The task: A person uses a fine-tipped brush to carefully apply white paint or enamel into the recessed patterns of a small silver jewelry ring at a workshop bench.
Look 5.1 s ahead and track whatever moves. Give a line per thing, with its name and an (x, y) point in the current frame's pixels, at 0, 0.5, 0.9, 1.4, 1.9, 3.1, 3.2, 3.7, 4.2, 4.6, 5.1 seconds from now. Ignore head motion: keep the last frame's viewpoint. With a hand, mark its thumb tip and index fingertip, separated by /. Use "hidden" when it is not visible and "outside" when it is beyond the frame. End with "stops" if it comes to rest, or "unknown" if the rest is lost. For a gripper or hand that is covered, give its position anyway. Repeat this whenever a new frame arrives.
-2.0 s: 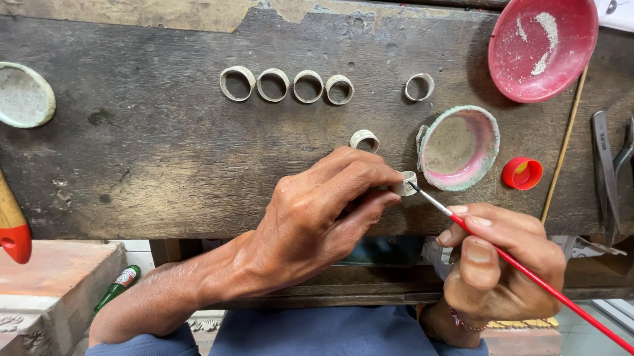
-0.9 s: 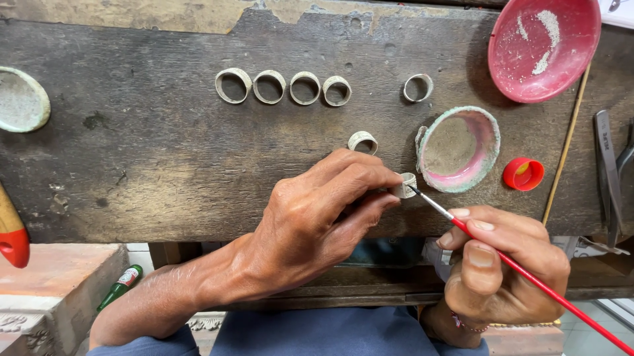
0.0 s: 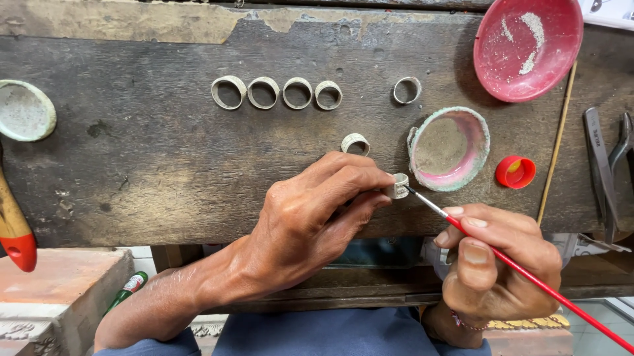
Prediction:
thin red-handled paintbrush: (518, 268) (516, 269) (515, 268) (530, 261) (532, 252) (535, 237) (535, 236) (529, 232) (529, 248) (526, 280) (518, 283)
right hand: (476, 237)/(477, 228) (473, 238)/(476, 230) (474, 237)/(478, 230) (495, 236)/(497, 227) (498, 230)/(498, 218) (492, 203)/(496, 196) (490, 202)/(494, 194) (485, 200)/(489, 191) (502, 229)/(502, 217) (494, 251)/(496, 243) (483, 253)/(487, 245)

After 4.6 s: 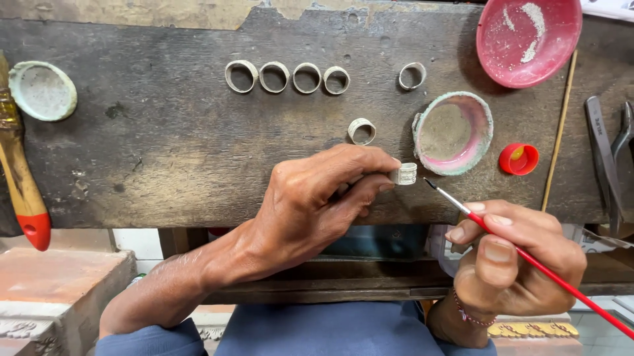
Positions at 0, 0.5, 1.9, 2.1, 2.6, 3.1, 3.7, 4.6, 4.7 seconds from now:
thin red-handled paintbrush: (529, 258) (521, 260) (510, 258) (512, 257) (514, 257) (516, 258) (511, 257) stops
right hand: (497, 230)/(499, 224) (486, 231)/(490, 225) (477, 226)/(480, 225) (478, 226)/(482, 223) (481, 228)/(484, 223) (480, 227)/(482, 224) (476, 224)/(478, 221) stops

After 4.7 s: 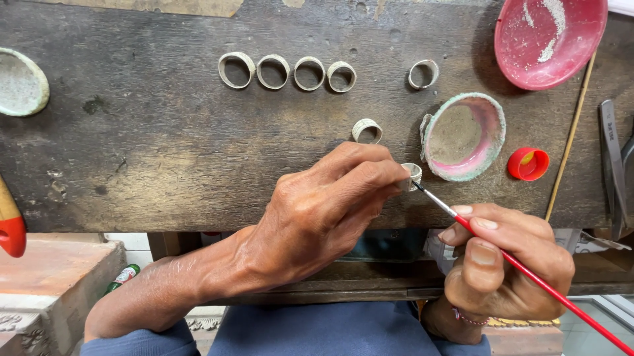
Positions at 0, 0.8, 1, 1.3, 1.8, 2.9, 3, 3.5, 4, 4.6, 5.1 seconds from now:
thin red-handled paintbrush: (522, 268) (529, 269) (527, 268) (528, 268) (550, 234) (537, 246) (531, 258) (527, 260) stops
right hand: (486, 237)/(489, 231) (498, 240)/(497, 233) (491, 236)/(493, 231) (493, 235)/(493, 229) (513, 200)/(513, 194) (504, 224)/(507, 214) (498, 232)/(499, 222) (490, 229)/(490, 224) stops

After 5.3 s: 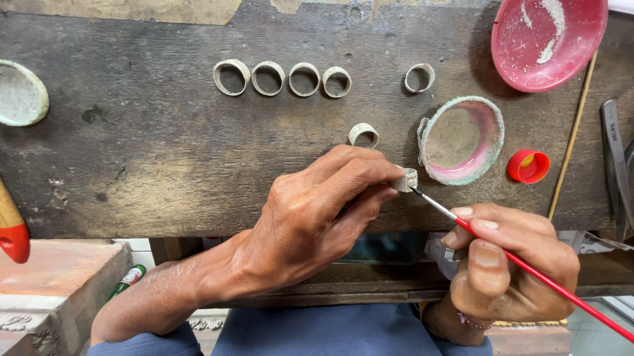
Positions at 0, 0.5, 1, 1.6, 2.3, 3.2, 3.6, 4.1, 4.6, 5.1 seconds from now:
thin red-handled paintbrush: (522, 264) (548, 242) (545, 231) (544, 230) (528, 258) (530, 256) (548, 233) (543, 228) (544, 228) (532, 259)
right hand: (489, 236)/(491, 230) (520, 221)/(519, 214) (509, 199)/(509, 192) (516, 208)/(512, 203) (490, 234)/(492, 225) (493, 231)/(495, 223) (511, 205)/(513, 200) (504, 196)/(503, 189) (511, 204)/(513, 197) (499, 236)/(504, 226)

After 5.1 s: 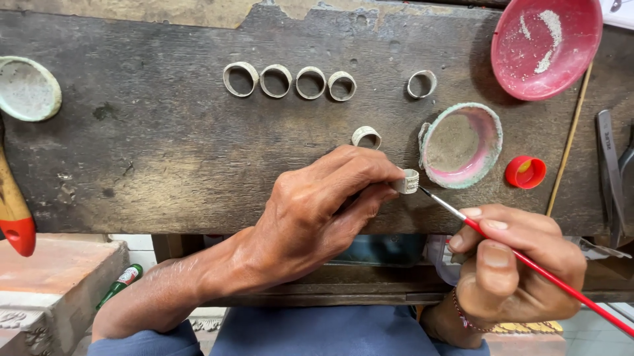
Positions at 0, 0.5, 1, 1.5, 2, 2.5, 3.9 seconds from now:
thin red-handled paintbrush: (527, 261) (523, 263) (522, 264) (519, 264) (520, 261) (523, 261) (538, 214)
right hand: (496, 238)/(500, 229) (485, 233)/(484, 227) (488, 233)/(488, 231) (485, 234)/(486, 231) (488, 234)/(489, 231) (492, 233)/(493, 231) (512, 195)/(511, 187)

